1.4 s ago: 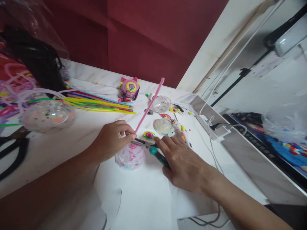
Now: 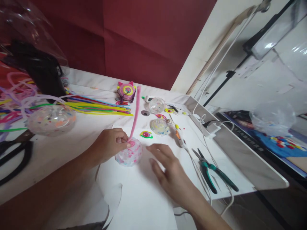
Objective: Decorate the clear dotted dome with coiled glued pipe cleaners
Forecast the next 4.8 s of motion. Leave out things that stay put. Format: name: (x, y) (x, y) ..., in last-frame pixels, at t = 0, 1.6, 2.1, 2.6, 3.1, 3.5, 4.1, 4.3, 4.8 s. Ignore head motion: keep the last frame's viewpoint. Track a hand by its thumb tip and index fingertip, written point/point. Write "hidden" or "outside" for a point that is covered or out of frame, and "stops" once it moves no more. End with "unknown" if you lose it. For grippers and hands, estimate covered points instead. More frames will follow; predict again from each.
large black scissors: (20, 141) hidden hidden (211, 135) (158, 189) (146, 192) (141, 194) (140, 191) (138, 183)
pink pipe cleaner: (137, 112) (163, 142) (162, 143) (153, 137) (133, 114) (130, 115) (129, 111) (125, 110) (122, 106)
left hand: (130, 143)/(124, 146) (129, 146)/(131, 150) (130, 143)/(127, 150) (133, 143)/(132, 139) (128, 142)/(126, 145) (128, 141)/(127, 144) stops

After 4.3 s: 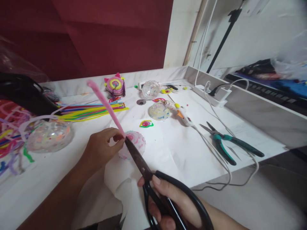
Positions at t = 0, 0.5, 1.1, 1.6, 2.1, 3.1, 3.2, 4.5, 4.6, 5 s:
large black scissors: (150, 180) (146, 173) (148, 171) (146, 168) (144, 162) (184, 161) (186, 156) (187, 141) (187, 141) (190, 141)
pink pipe cleaner: (108, 107) (103, 104) (113, 105) (91, 101) (91, 101) (73, 105) (78, 106) (89, 126) (91, 132) (86, 137)
left hand: (122, 139)/(123, 140) (121, 138)/(122, 139) (123, 137)/(122, 140) (123, 137)/(120, 141) (122, 137)/(119, 141) (111, 127)/(109, 131) (110, 129)/(109, 133) (76, 150)/(71, 157) (77, 149)/(72, 155) (126, 139)/(127, 131)
right hand: (153, 173)/(138, 185) (148, 162)/(135, 178) (141, 161)/(137, 178) (145, 151)/(136, 176) (143, 147)/(134, 170) (177, 169)/(176, 161) (184, 166)/(182, 155) (195, 149)/(185, 138) (195, 149)/(186, 138) (161, 148)/(154, 141)

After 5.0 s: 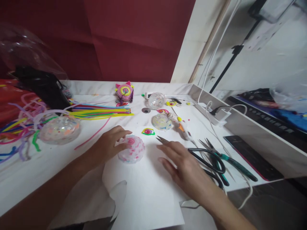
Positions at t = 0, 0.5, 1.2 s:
left hand: (130, 143)/(131, 135) (129, 141)/(131, 141) (128, 141)/(128, 146)
right hand: (162, 156)/(156, 148) (138, 145)/(133, 145) (136, 143)/(131, 144)

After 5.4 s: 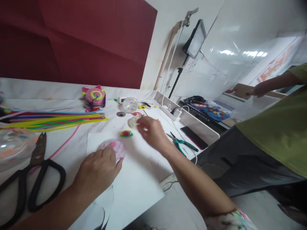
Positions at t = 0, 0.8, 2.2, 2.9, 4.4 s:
white hot glue gun: hidden (155, 117) (154, 148) (146, 149) (138, 150)
left hand: (119, 156)/(111, 160) (114, 156)/(110, 160) (106, 146)/(110, 148) (107, 146)/(109, 149) (104, 146)/(108, 149)
right hand: (138, 128)/(135, 125) (156, 123)/(158, 123) (152, 163)/(156, 164) (139, 163)/(134, 164) (129, 167)/(135, 169)

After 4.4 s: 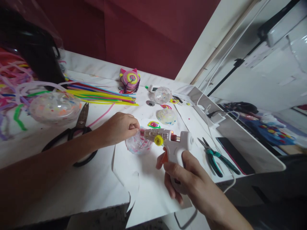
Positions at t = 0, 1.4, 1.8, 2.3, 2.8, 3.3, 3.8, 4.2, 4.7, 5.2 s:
white hot glue gun: (174, 146) (173, 145) (179, 143) (181, 134) (179, 125) (179, 123) (186, 128) (181, 133) (185, 128) (182, 125)
left hand: (134, 128)/(136, 133) (133, 128)/(140, 130) (133, 128)/(139, 130) (132, 129)/(138, 133) (135, 130)/(136, 135) (136, 130)/(135, 136) (135, 131)/(134, 137) (135, 131)/(135, 137) (134, 132)/(134, 137) (135, 134)/(132, 139)
right hand: (162, 161)/(164, 165) (161, 161)/(161, 164) (169, 161)/(161, 159) (173, 149)/(165, 149) (176, 142)/(174, 146) (179, 140)/(178, 139) (184, 145)/(179, 151) (174, 153)/(172, 157) (179, 145)/(176, 151) (177, 139)/(176, 144)

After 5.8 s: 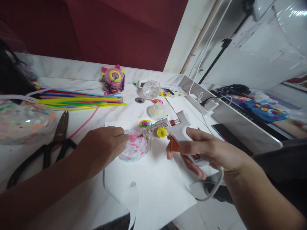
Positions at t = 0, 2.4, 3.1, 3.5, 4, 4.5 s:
left hand: (122, 140)/(120, 147) (121, 142)/(121, 150) (123, 144)/(125, 151) (125, 146)/(125, 153) (127, 146)/(125, 156) (128, 149)/(126, 159)
right hand: (174, 149)/(172, 156) (179, 138)/(183, 129) (139, 143)/(132, 139) (139, 143)/(132, 140) (135, 140)/(134, 144) (137, 137)/(134, 141)

